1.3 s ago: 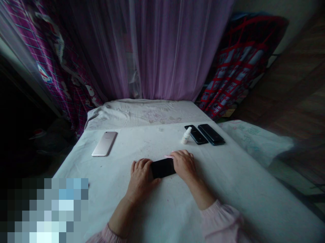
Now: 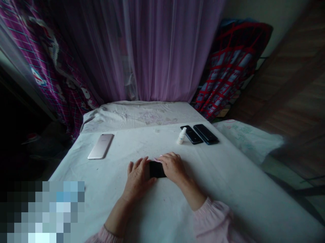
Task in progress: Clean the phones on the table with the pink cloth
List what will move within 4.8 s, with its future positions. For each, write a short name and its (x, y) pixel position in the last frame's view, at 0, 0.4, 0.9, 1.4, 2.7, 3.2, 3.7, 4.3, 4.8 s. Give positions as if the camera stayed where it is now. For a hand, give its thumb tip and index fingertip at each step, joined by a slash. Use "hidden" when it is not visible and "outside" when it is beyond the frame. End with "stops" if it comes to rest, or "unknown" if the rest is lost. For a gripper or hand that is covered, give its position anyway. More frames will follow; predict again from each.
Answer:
white phone with black screen: (160, 169) (162, 167) (159, 168) (158, 165) (156, 159) (155, 159) (154, 159) (162, 168) (160, 171)
pink cloth: (158, 159) (149, 160) (150, 161) (169, 157) (157, 165) (155, 169) (162, 152) (171, 154) (163, 160)
left hand: (151, 177)/(149, 158) (151, 176)/(147, 155) (151, 177)/(146, 155) (155, 176)/(150, 160) (152, 172)/(148, 160) (151, 171)/(147, 159) (155, 171)/(146, 159) (156, 178)/(151, 160) (157, 181)/(152, 163)
right hand: (161, 159)/(155, 160) (151, 163)/(144, 163) (155, 159)/(148, 161) (171, 161)/(164, 155) (160, 164)/(153, 160) (157, 169)/(151, 168) (167, 154)/(159, 150) (177, 156)/(171, 151) (167, 161)/(160, 159)

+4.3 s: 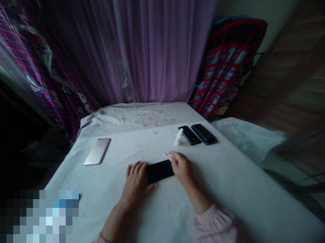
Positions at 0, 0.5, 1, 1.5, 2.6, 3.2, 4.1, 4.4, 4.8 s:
white phone with black screen: (159, 171) (158, 175) (154, 176) (160, 174) stops
pink cloth: (168, 156) (160, 162) (150, 166) (169, 161) (173, 161) (181, 178) (160, 171) (166, 161) (158, 171)
left hand: (154, 182)/(148, 163) (154, 185)/(149, 166) (153, 185)/(149, 166) (152, 184)/(149, 166) (153, 182)/(149, 165) (154, 182)/(149, 166) (155, 184)/(150, 167) (159, 188)/(151, 169) (157, 187)/(151, 170)
right hand: (174, 158)/(168, 153) (164, 163)/(158, 161) (153, 167)/(148, 165) (173, 162)/(167, 162) (176, 163)/(170, 158) (189, 178)/(178, 173) (161, 178)/(157, 170) (163, 170)/(162, 161) (159, 177)/(155, 168)

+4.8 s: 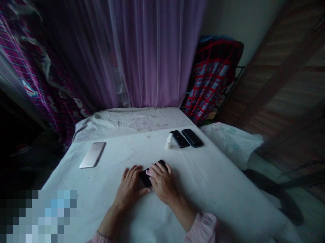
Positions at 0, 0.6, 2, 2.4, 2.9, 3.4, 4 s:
pink cloth: (149, 172) (150, 170) (150, 177) (162, 164) (158, 173) (156, 176) (163, 166)
right hand: (150, 177)/(146, 170) (150, 181)/(145, 173) (151, 188)/(145, 178) (161, 173)/(157, 163) (158, 186)/(153, 173) (155, 193)/(151, 179) (163, 175)/(159, 167)

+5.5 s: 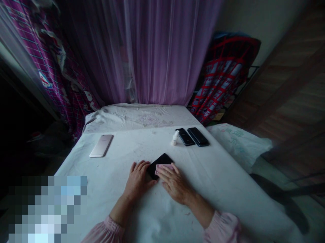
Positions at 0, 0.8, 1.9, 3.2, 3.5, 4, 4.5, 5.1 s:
white phone with black screen: (159, 167) (158, 167) (157, 166) (150, 169) (150, 169) (150, 169) (152, 169) (151, 162)
pink cloth: (162, 169) (166, 158) (169, 153) (157, 153) (154, 157) (158, 152) (163, 153) (166, 155)
left hand: (156, 180)/(152, 165) (154, 180)/(152, 164) (167, 179)/(167, 170) (150, 180)/(145, 164) (150, 180)/(145, 164) (149, 180)/(145, 164) (149, 181)/(145, 164) (143, 172)/(145, 168)
right hand: (162, 181)/(154, 172) (167, 165)/(162, 158) (172, 152)/(165, 148) (152, 165)/(148, 156) (148, 171)/(144, 160) (149, 164)/(147, 155) (161, 160)/(155, 153) (172, 155)/(167, 153)

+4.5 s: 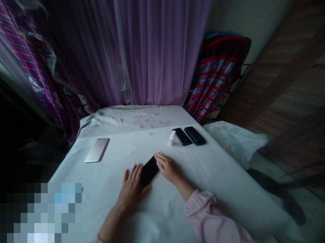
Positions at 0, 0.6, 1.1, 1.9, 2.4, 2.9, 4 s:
white phone with black screen: (149, 171) (148, 164) (146, 163) (150, 166) stops
pink cloth: (160, 155) (164, 156) (166, 155) (158, 153) (145, 166) (158, 154) (155, 158)
left hand: (147, 184)/(143, 166) (140, 175)/(143, 170) (138, 171)/(140, 168) (144, 174)/(146, 172) stops
right hand: (158, 161)/(152, 155) (169, 156)/(165, 154) (171, 155)/(166, 152) (162, 157)/(154, 151) (149, 170)/(141, 164) (162, 156)/(155, 153) (159, 161)/(151, 157)

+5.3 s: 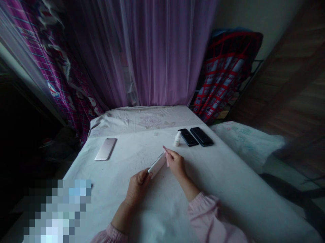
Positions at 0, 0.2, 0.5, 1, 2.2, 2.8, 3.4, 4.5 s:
pink cloth: (167, 157) (168, 160) (168, 163) (166, 147) (163, 165) (168, 162) (161, 168) (168, 164)
left hand: (150, 174)/(152, 176) (150, 174)/(151, 175) (148, 170)/(150, 169) (154, 172)/(155, 171) (142, 171)/(142, 168) (146, 175)/(148, 172) (149, 173)/(151, 172) (150, 182)/(144, 168)
right hand: (168, 153)/(163, 148) (168, 158)/(164, 155) (167, 156)/(163, 154) (166, 147)/(162, 143) (165, 163)/(160, 159) (168, 157)/(162, 153) (162, 167)/(156, 164) (171, 161)/(168, 160)

